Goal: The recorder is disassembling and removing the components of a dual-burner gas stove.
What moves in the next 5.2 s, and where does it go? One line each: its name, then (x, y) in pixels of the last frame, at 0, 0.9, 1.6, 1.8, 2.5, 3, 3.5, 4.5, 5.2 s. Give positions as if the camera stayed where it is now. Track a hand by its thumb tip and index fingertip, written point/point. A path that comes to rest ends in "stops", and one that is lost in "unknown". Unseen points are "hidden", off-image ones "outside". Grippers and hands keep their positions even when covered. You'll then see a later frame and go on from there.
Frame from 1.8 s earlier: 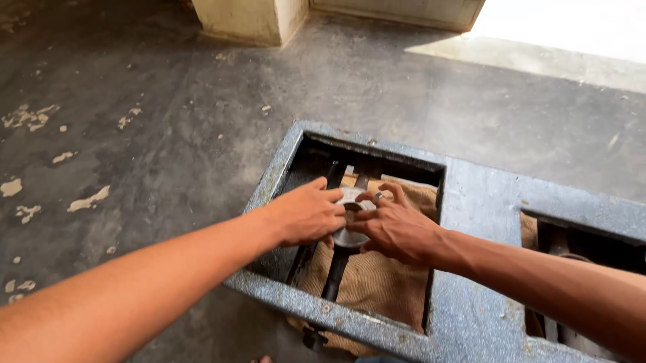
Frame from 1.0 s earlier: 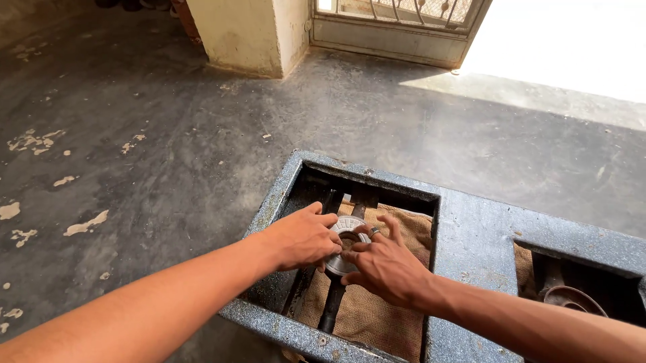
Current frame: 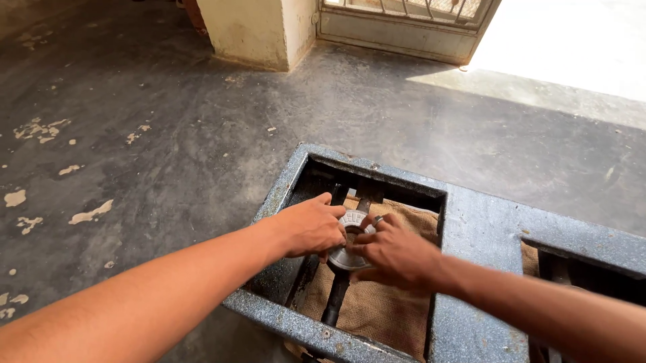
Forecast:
left hand: (330, 252)/(326, 243) (331, 252)/(329, 240) (337, 266)/(331, 245) (337, 252)/(331, 243) (341, 272)/(340, 246) (335, 266)/(340, 243) (339, 277)/(348, 248) (341, 267)/(342, 250) (339, 273)/(348, 247)
right hand: (353, 277)/(351, 251) (358, 278)/(362, 247) (374, 274)/(358, 243) (372, 277)/(360, 245) (376, 277)/(360, 247) (371, 279)/(363, 245) (381, 267)/(360, 243) (373, 276)/(364, 244) (373, 276)/(359, 244)

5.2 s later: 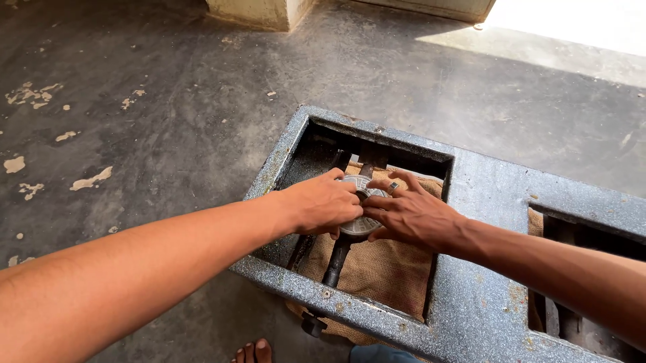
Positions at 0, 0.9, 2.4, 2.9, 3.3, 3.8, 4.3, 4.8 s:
left hand: (339, 240)/(348, 214) (350, 244)/(344, 214) (355, 249)/(342, 216) stops

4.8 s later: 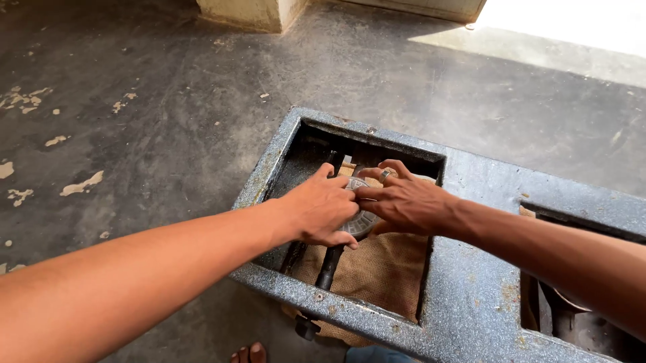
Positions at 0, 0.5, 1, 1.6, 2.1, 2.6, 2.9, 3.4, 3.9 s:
left hand: (350, 249)/(335, 217) (341, 250)/(329, 218) (342, 247)/(331, 221) (347, 245)/(336, 219) (347, 248)/(336, 222) (342, 246)/(342, 213) (329, 239)/(339, 212) stops

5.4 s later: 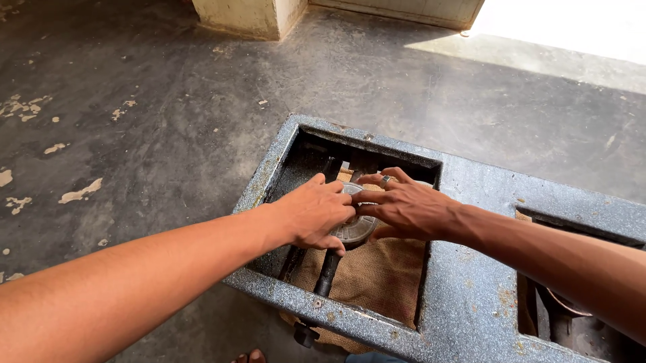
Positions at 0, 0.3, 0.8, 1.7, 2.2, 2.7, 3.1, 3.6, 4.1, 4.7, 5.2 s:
large round metal burner cap with toothed rusty underside: (350, 212) (349, 213) (347, 213) (349, 213) (352, 212) (353, 212) (351, 212) (355, 210) (351, 205) (352, 200) (335, 204)
left hand: (338, 255)/(341, 220) (332, 251)/(343, 222) (326, 245)/(335, 221) (329, 246)/(337, 221) (332, 249)/(337, 221) (336, 251)/(336, 223) (342, 254)/(340, 222) (340, 248)/(342, 218) (337, 226)/(341, 210) (339, 216)/(343, 204) (323, 218)/(331, 207)
right hand: (373, 246)/(351, 214) (370, 248)/(354, 216) (367, 251)/(350, 218) (364, 253)/(350, 216) (366, 249)/(351, 211) (368, 249)/(351, 211) (371, 248)/(350, 209) (373, 245)/(356, 214) (382, 222)/(376, 182) (371, 205)/(367, 184) (359, 205)/(354, 190)

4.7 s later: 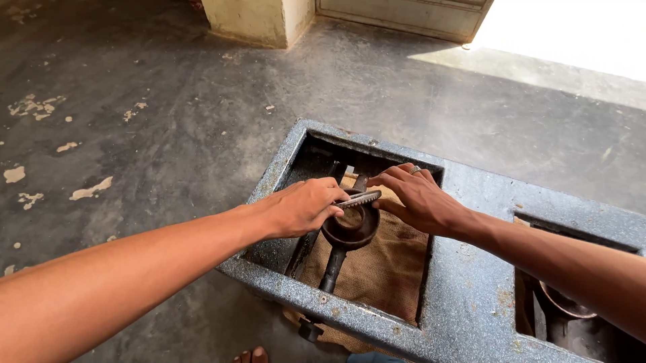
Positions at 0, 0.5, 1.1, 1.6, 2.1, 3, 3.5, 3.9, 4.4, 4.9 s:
large round metal burner cap with toothed rusty underside: (355, 200) (339, 204) (352, 203) (348, 202) (348, 204) (349, 205) (348, 211) (351, 216) (355, 216) (347, 214)
left hand: (342, 214)/(346, 204) (327, 216)/(335, 206) (338, 216)/(343, 206) (331, 217)/(338, 204) (334, 221)/(339, 207) (334, 227)/(338, 212) (331, 237)/(335, 218) (335, 242)/(345, 219) (339, 237)/(347, 217) (334, 228)/(343, 209)
right hand: (373, 206)/(369, 186) (362, 205)/(357, 191) (438, 243)/(448, 232) (391, 332)/(439, 330) (413, 306)/(449, 312) (383, 237)/(410, 243) (392, 233)/(432, 240) (376, 234)/(411, 232) (366, 256)/(379, 233) (364, 220)/(382, 217)

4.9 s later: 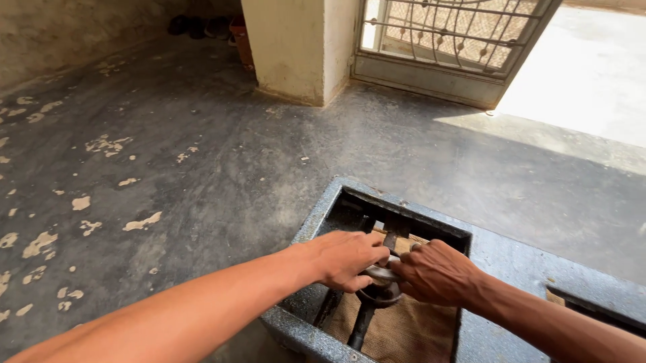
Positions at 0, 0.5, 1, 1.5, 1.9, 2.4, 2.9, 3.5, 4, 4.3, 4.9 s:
large round metal burner cap with toothed rusty underside: (381, 269) (390, 251) (377, 250) (375, 248) (378, 259) (385, 274) (460, 301) outside outside outside outside
left hand: (368, 283)/(378, 266) (376, 260)/(373, 246) (370, 229)/(367, 225) (366, 232)/(359, 223) (363, 241)/(361, 246) (369, 251)/(354, 260) (371, 282)/(377, 264) (359, 303)/(361, 295) (374, 309)/(369, 289) (379, 311)/(374, 291) (380, 312)/(375, 291)
right hand: (396, 277)/(414, 275) (405, 261)/(416, 245) (411, 262)/(422, 239) (399, 289)/(405, 260) (382, 290)/(382, 266) (395, 312)/(389, 281) (470, 351)/(459, 312) outside outside outside outside

